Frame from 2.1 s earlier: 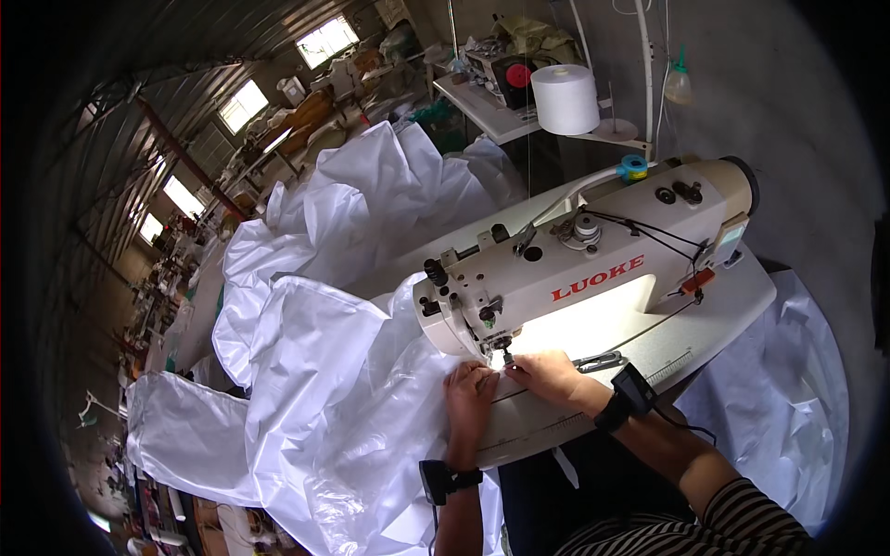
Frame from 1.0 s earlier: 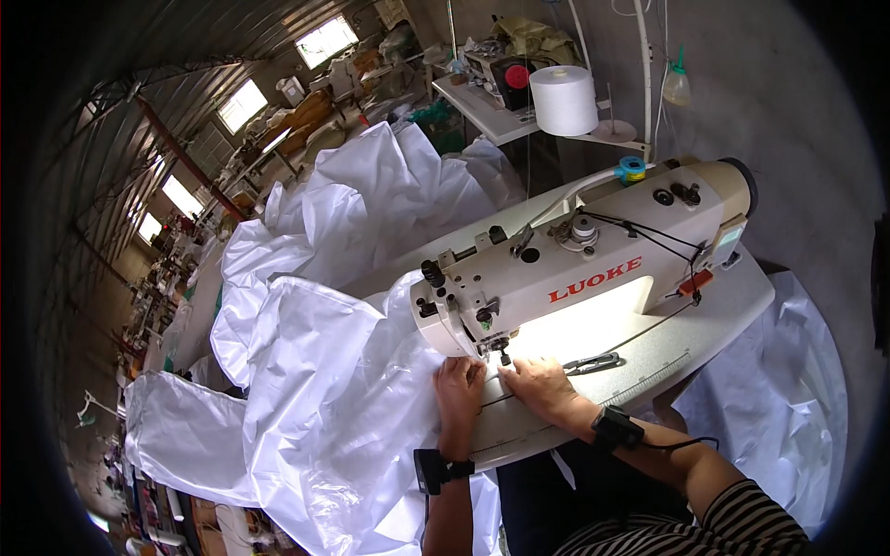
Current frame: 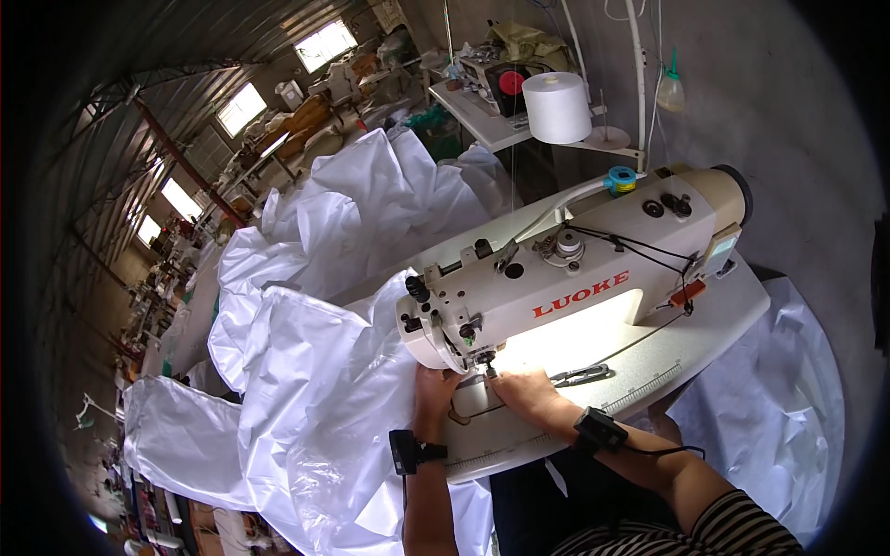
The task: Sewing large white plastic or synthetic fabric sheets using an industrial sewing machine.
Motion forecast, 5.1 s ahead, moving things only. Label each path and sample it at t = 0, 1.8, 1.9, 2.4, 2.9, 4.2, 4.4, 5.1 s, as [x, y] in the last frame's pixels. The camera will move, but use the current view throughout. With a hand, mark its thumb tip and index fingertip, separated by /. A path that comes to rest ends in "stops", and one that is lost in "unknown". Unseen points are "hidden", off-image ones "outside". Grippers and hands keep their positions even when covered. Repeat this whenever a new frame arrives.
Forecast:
white fabric bag with clear plastic liner: [331, 417] [329, 423] [329, 423] [318, 429] [322, 426] [364, 471] stops
left hand: [463, 369]/[453, 354] [465, 367]/[454, 363] [466, 366]/[455, 363] [399, 433]/[395, 411] [434, 501]/[435, 500] [494, 454]/[487, 424] [507, 448]/[500, 418] [509, 458]/[518, 440]
right hand: [498, 386]/[498, 381] [503, 382]/[500, 375] [504, 383]/[498, 374] [523, 369]/[517, 359] [492, 459]/[484, 456] [548, 485]/[554, 479] [545, 478]/[549, 469] [544, 480]/[543, 454]

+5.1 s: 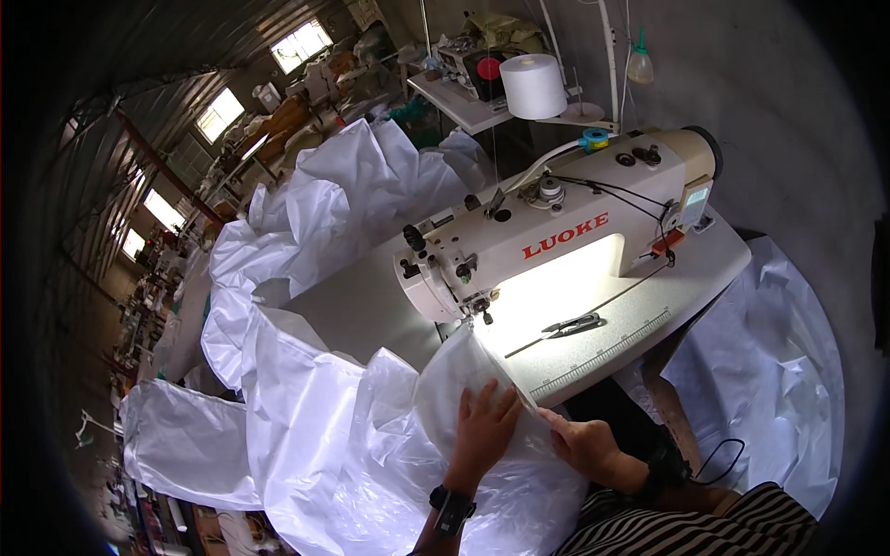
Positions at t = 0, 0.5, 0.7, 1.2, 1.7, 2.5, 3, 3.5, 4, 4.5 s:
white fabric bag with clear plastic liner: [369, 445] [367, 442] [367, 442] [361, 434] [356, 432] [354, 423] [347, 401] [362, 403] [386, 446] [376, 457]
left hand: [511, 419]/[518, 399] [511, 428]/[528, 409] [510, 428]/[525, 408] [465, 418]/[459, 394] [455, 381]/[452, 364] [452, 315]/[447, 316] [430, 278]/[427, 276] [427, 383]/[415, 358] [352, 426]/[340, 412] outside
right hand: [548, 436]/[544, 410] [547, 421]/[543, 400] [546, 428]/[538, 400] [530, 441]/[514, 409] [539, 427]/[521, 397] [545, 423]/[525, 398] [510, 382]/[494, 360] [541, 452]/[539, 429] [583, 498]/[581, 496] outside

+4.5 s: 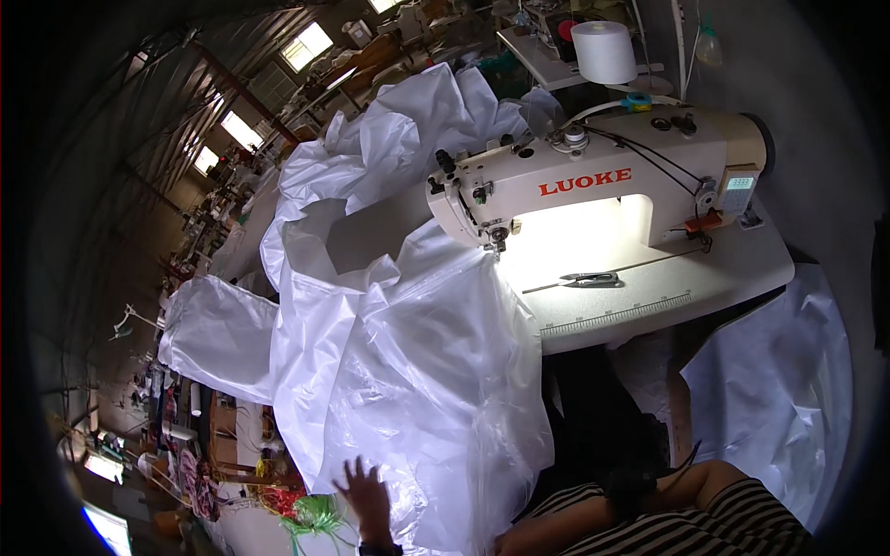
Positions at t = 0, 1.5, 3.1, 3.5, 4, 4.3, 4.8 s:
left hand: [392, 490]/[381, 477] [531, 491]/[539, 485] [460, 413]/[445, 402] [516, 462]/[515, 456] [513, 441]/[501, 420] [502, 472]/[502, 467] [535, 481]/[533, 471]
right hand: outside [544, 412]/[533, 414] [557, 423]/[558, 418] [560, 425]/[557, 419] [559, 425]/[555, 421] [560, 423]/[555, 419] [557, 408]/[561, 383]

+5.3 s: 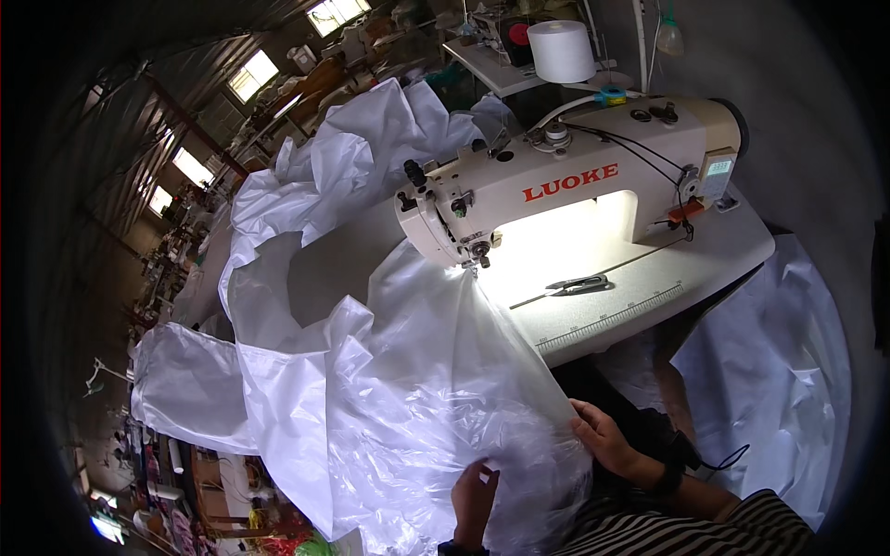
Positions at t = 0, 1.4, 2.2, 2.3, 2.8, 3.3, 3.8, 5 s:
white fabric bag with clear plastic liner: [371, 393] [370, 394] [372, 391] [373, 392] [367, 386] [354, 350] [348, 343] [353, 361]
left hand: [494, 473]/[483, 463] [377, 535]/[387, 537] [378, 520]/[381, 523] [385, 519]/[387, 522] [402, 456]/[383, 440] [377, 337]/[368, 319] [358, 315]/[346, 299] [569, 466]/[571, 459]
right hand: [572, 422]/[562, 402] [575, 411]/[573, 383] [594, 442]/[603, 424] [580, 417]/[597, 382] [555, 424]/[541, 392] [506, 373]/[496, 340] [522, 389]/[522, 356] [558, 407]/[553, 374]

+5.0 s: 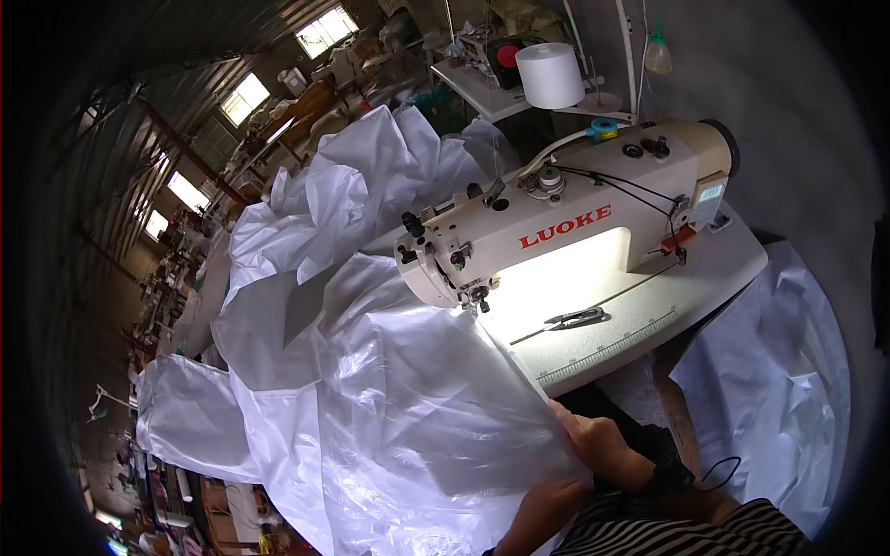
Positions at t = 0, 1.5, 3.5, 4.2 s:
white fabric bag with clear plastic liner: [362, 399] [358, 394] [351, 390] [336, 380]
left hand: [573, 487]/[575, 481] [497, 449]/[478, 435] [434, 494]/[447, 488] [376, 479]/[361, 475]
right hand: [561, 433]/[554, 402] [585, 457]/[589, 461] [552, 449]/[538, 419] [502, 370]/[500, 341]

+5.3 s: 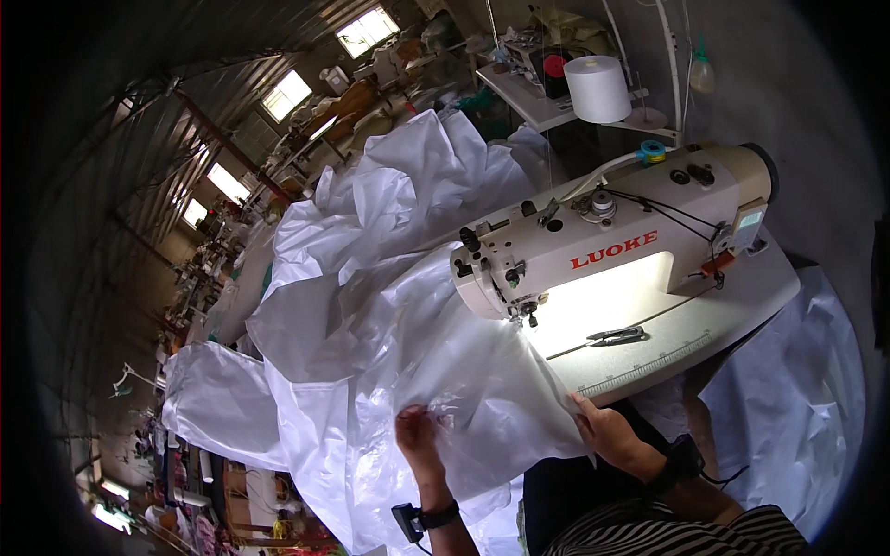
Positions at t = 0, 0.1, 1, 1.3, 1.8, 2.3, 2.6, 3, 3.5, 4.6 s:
white fabric bag with clear plastic liner: [378, 386] [379, 384] [380, 385] [383, 385] [377, 376] [366, 353] [366, 364] stops
left hand: [431, 420]/[422, 409] [396, 432]/[391, 418] [540, 456]/[537, 457] [610, 483]/[611, 478] [460, 410]/[438, 390] [443, 349]/[429, 333] [449, 405]/[440, 380] [467, 429]/[461, 402] [511, 401]/[510, 397] [530, 371]/[533, 360]
right hand: [576, 420]/[574, 394] [576, 420]/[574, 394] [579, 419]/[575, 395] [575, 413]/[580, 385] [560, 422]/[547, 392] [542, 364]/[539, 354] [544, 375]/[541, 364] [543, 374]/[544, 369] [542, 375]/[541, 362] [547, 363]/[554, 364]

